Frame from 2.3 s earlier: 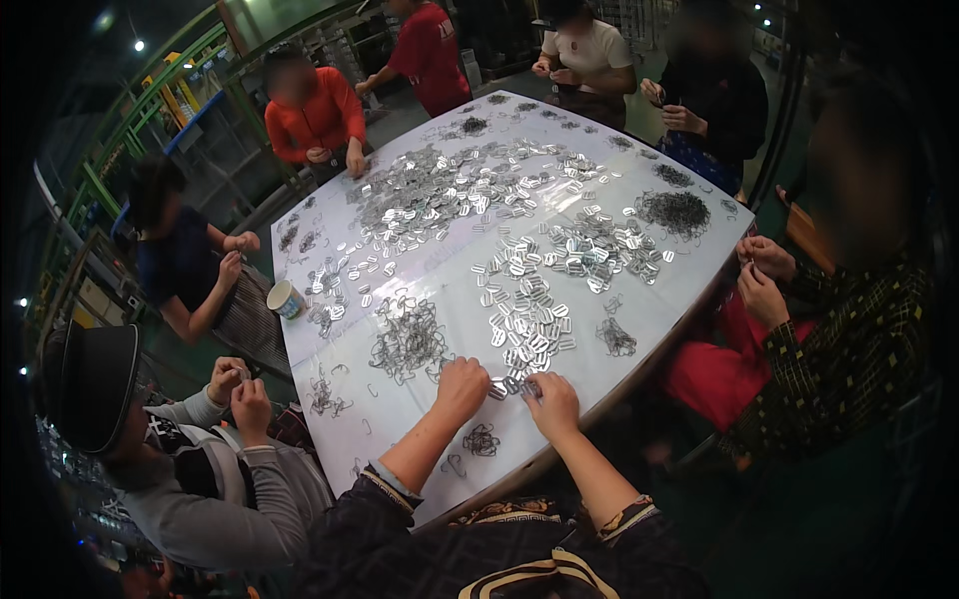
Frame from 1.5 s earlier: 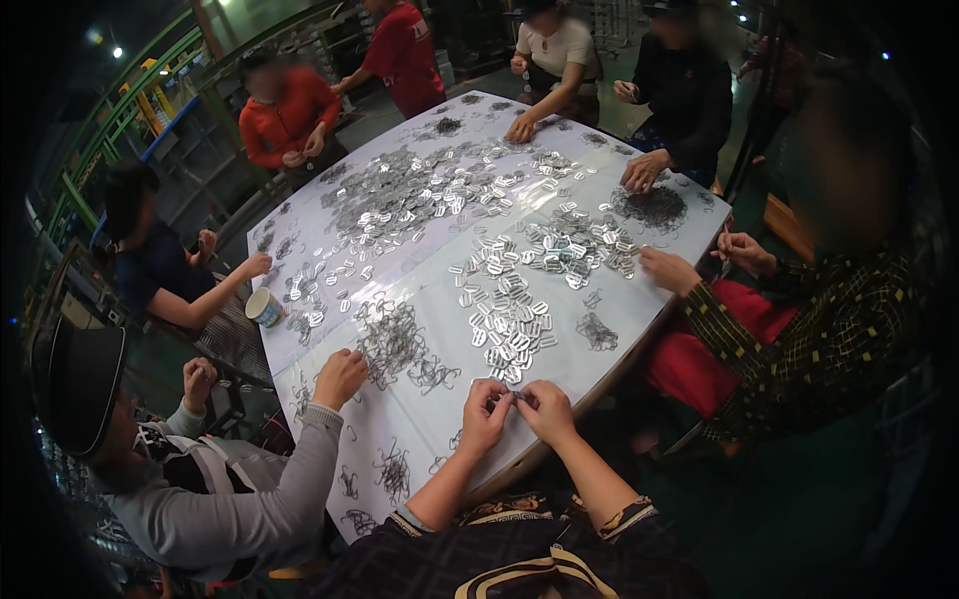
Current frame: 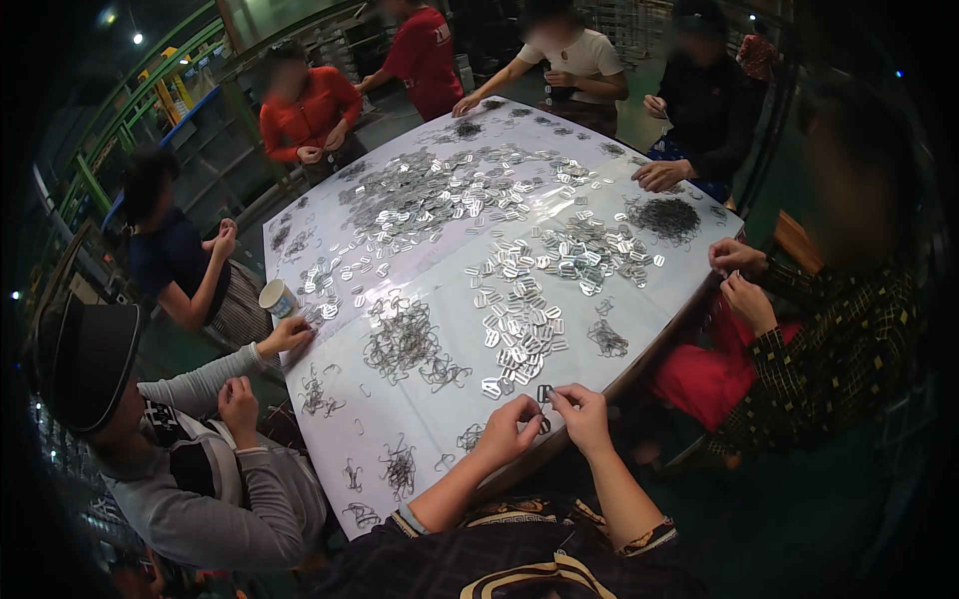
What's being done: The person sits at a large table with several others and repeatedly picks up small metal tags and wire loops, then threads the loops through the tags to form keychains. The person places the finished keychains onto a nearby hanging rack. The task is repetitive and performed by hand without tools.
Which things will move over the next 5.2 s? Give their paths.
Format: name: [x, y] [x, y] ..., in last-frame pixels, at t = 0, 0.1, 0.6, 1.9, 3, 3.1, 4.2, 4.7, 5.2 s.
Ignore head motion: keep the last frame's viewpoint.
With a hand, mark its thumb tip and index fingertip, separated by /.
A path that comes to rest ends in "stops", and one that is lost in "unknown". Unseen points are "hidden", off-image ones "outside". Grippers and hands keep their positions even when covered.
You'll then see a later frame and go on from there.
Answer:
chain of metal tags and wire hooks: [542, 425] [545, 414] [575, 402] [518, 422] [508, 419] [512, 425] [531, 381] [525, 386] [514, 392]
slotted metal tag: [545, 394] [548, 396] [572, 394] [520, 421] hidden hidden hidden hidden hidden
slotted metal tag: hidden hidden hidden hidden [515, 382] [515, 382] [532, 366] [528, 372] [516, 382]
left hand: [541, 419]/[538, 412] [533, 419]/[535, 407] [444, 388]/[448, 381] [509, 421]/[508, 415] [501, 412]/[500, 407] [505, 413]/[503, 406] [469, 400]/[474, 395] [467, 400]/[465, 399] [488, 393]/[481, 391]
right hand: [550, 395]/[549, 394] [554, 398]/[553, 396] [579, 397]/[578, 398] [528, 427]/[530, 421] [515, 375]/[517, 378] [515, 378]/[519, 380] [534, 364]/[537, 364] [532, 376]/[534, 369] [519, 390]/[522, 380]

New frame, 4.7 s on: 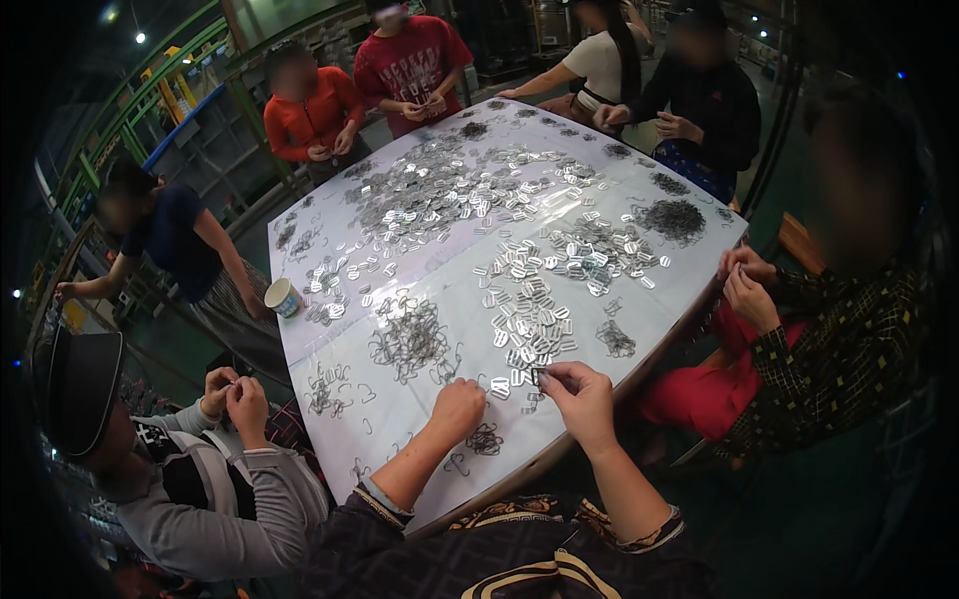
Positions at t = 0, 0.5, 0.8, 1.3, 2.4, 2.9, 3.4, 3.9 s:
chain of metal tags and wire hooks: [535, 389] [525, 396] [513, 399] [501, 428] [582, 435] [612, 451] [605, 466] [596, 465]
slotted metal tag: [538, 376] [527, 385] [514, 394] hidden hidden hidden hidden hidden
slotted metal tag: hidden hidden hidden [544, 378] [589, 424] [615, 450] [613, 462] [596, 463]
left hand: [474, 404]/[473, 403] [499, 397]/[492, 394] [506, 393]/[501, 388] [488, 425]/[491, 413] [578, 458]/[574, 448] [538, 406]/[519, 374] [527, 403]/[507, 374] [475, 385]/[448, 361]
right hand: [541, 379]/[544, 373] [530, 394]/[533, 384] [522, 405]/[522, 395] [540, 386]/[544, 374] [591, 431]/[594, 415] [623, 448]/[627, 439] [617, 461]/[620, 453] [602, 468]/[605, 461]

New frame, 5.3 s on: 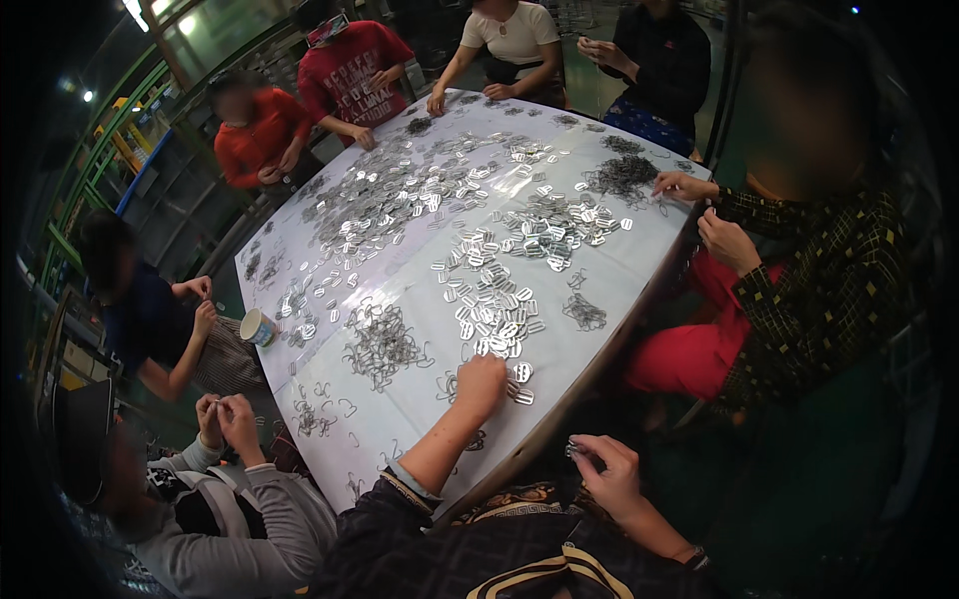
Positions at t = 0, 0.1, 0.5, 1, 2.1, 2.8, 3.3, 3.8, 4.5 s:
chain of metal tags and wire hooks: [572, 449] [570, 451] [558, 451] [556, 462] hidden [563, 441] [574, 441] [559, 452] [556, 449]
slotted metal tag: [523, 397] [523, 397] [523, 397] [523, 397] [539, 402] [555, 434] [568, 438] [557, 449] [555, 447]
left hand: [499, 376]/[494, 376] [495, 377]/[488, 372] [549, 453]/[544, 447] [551, 457]/[551, 452] [551, 456]/[549, 452] [560, 456]/[557, 448] [435, 393]/[442, 387] [433, 393]/[433, 393] [545, 452]/[546, 445]
right hand: [576, 456]/[575, 440] [574, 455]/[575, 437] [567, 455]/[568, 433] [583, 440]/[584, 424] [539, 404]/[541, 405] [570, 436]/[564, 429] [584, 443]/[580, 436] [570, 451]/[566, 446] [563, 456]/[559, 449]

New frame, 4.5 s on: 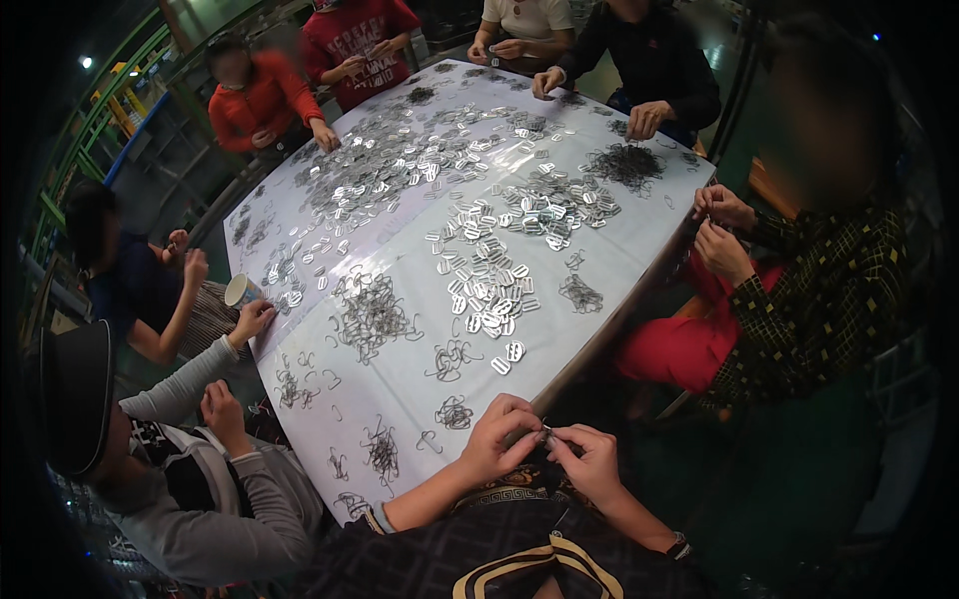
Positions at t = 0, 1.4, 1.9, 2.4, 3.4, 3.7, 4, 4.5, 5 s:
chain of metal tags and wire hooks: [545, 433] hidden [548, 419] [567, 410] [549, 420] [538, 426] [537, 425] [536, 437] [541, 440]
slotted metal tag: [514, 352] [534, 383] [549, 409] [569, 407] [549, 418] [538, 424] [537, 423] hidden hidden
left hand: [534, 436]/[535, 428] [540, 442]/[548, 429] [544, 436]/[542, 426] [459, 391]/[463, 382] [477, 391]/[475, 389] [528, 427]/[528, 421] [526, 424]/[528, 421] [529, 433]/[531, 428] [534, 439]/[534, 435]
right hand: [552, 440]/[548, 433] [539, 378]/[538, 380] [555, 410]/[557, 401] [576, 409]/[579, 401] [555, 425]/[557, 403] [544, 432]/[548, 407] [545, 433]/[551, 405] [559, 399]/[562, 385] [516, 359]/[520, 345]

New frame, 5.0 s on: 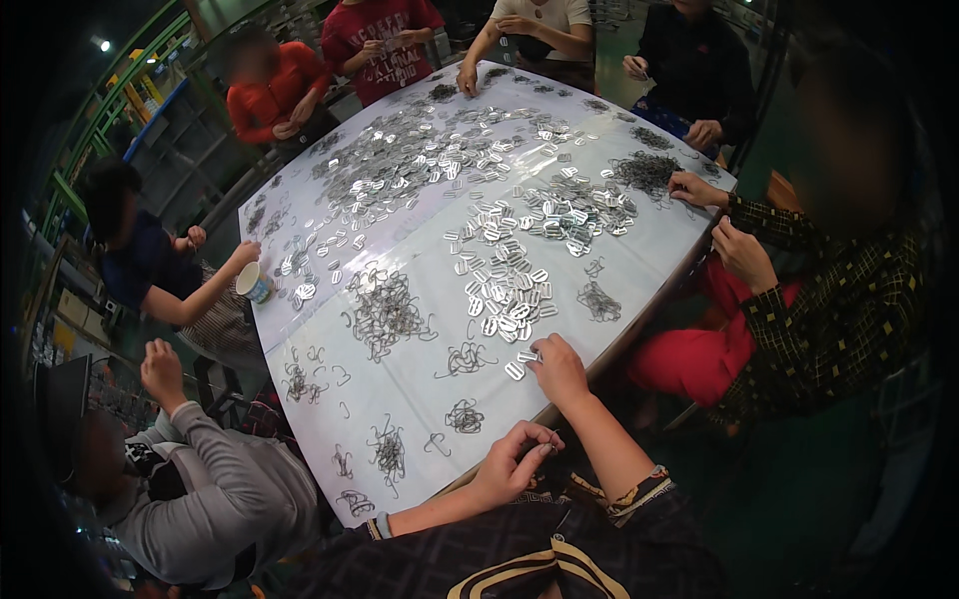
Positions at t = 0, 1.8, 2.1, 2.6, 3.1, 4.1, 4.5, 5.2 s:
chain of metal tags and wire hooks: [553, 449] [561, 442] [559, 440] [544, 451] [544, 451] [549, 456] [550, 438] [573, 439]
slotted metal tag: [514, 370] [514, 370] [514, 370] [514, 370] [514, 370] [516, 369] [548, 411] [574, 435]
slotted metal tag: [527, 358] [560, 437] [559, 435] [547, 446] [546, 447] hidden hidden hidden
left hand: [546, 448]/[546, 443] [437, 384]/[439, 383] [446, 386]/[444, 386] [534, 452]/[535, 446] [534, 448]/[534, 443] [542, 454]/[546, 448] [545, 448]/[545, 442] [488, 382]/[490, 373]
right hand: [530, 365]/[535, 351] [577, 445]/[578, 438] [570, 445]/[571, 438] [551, 459]/[552, 451] [552, 457]/[553, 451] [517, 377]/[525, 367] [556, 415]/[553, 415] [582, 440]/[582, 436]

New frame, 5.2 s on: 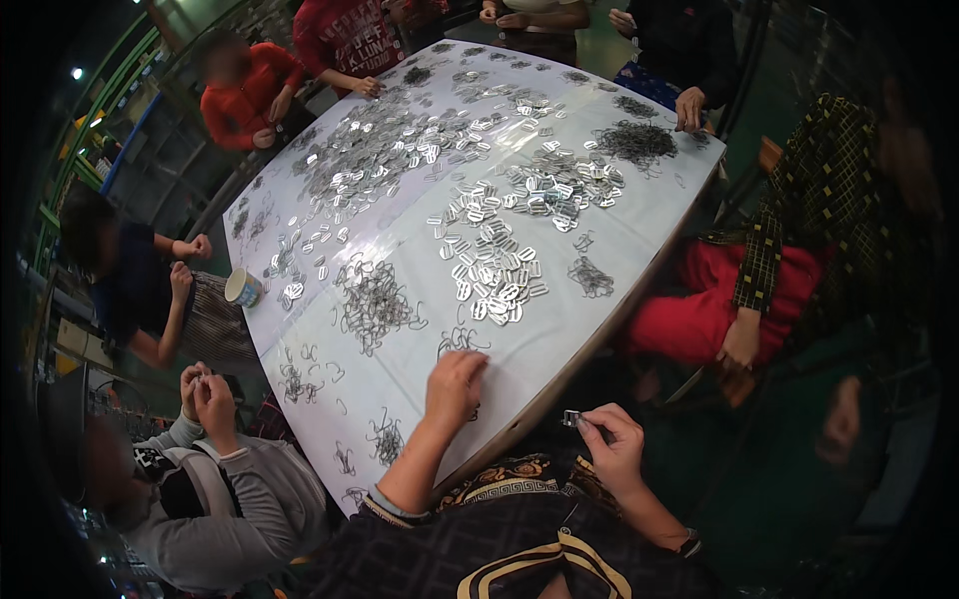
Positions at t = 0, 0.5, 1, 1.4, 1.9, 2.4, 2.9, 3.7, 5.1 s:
chain of metal tags and wire hooks: [571, 421] [568, 421] [567, 421] [571, 416] [562, 426] [556, 436] hidden hidden [561, 410]
slotted metal tag: hidden hidden hidden [524, 360] [523, 362] [523, 362] [521, 355] [547, 355] [565, 409]
left hand: [481, 368]/[483, 358] [471, 347]/[472, 345] [504, 341]/[503, 333] [518, 375]/[516, 367] [552, 421]/[555, 417] [548, 439]/[553, 432] [547, 439]/[552, 435] [543, 425]/[545, 420] [454, 317]/[451, 317]
right hand: [581, 422]/[581, 417] [578, 424]/[578, 419] [576, 425]/[578, 418] [579, 420]/[579, 414] [570, 432]/[571, 424] [562, 392]/[561, 386] [516, 366]/[525, 360] [552, 358]/[550, 360] [572, 414]/[574, 409]

